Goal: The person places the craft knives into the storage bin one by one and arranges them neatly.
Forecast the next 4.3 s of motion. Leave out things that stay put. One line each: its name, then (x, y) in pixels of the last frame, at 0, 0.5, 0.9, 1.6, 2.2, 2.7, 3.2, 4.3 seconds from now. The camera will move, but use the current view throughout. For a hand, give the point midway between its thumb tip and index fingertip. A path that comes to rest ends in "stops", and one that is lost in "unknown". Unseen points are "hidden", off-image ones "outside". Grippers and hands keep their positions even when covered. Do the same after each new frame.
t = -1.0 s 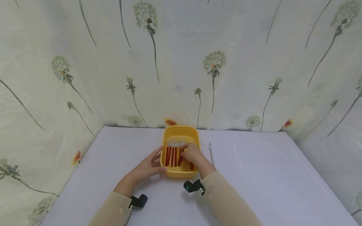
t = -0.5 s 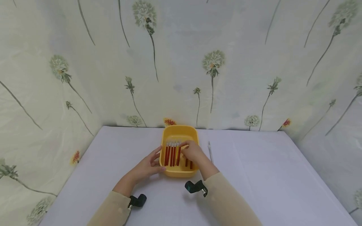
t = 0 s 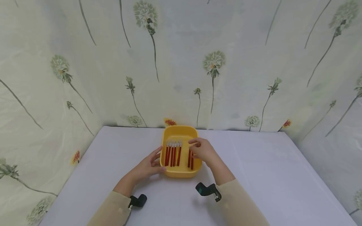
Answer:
silver craft knife: (211, 155) (211, 155) (212, 155) (212, 155) (213, 155) (216, 155) (209, 150) (187, 148)
right hand: (196, 144) (212, 144) (216, 149) (216, 153) (217, 154) (220, 153) (213, 147) (192, 144)

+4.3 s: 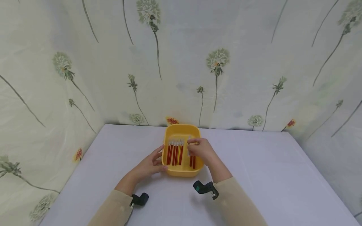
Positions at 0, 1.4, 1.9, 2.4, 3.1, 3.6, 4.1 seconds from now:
silver craft knife: (189, 147) (186, 153) (185, 153) (185, 154) (187, 155) stops
right hand: (194, 143) (191, 145) (191, 147) (191, 147) (191, 146) (192, 144) (201, 142)

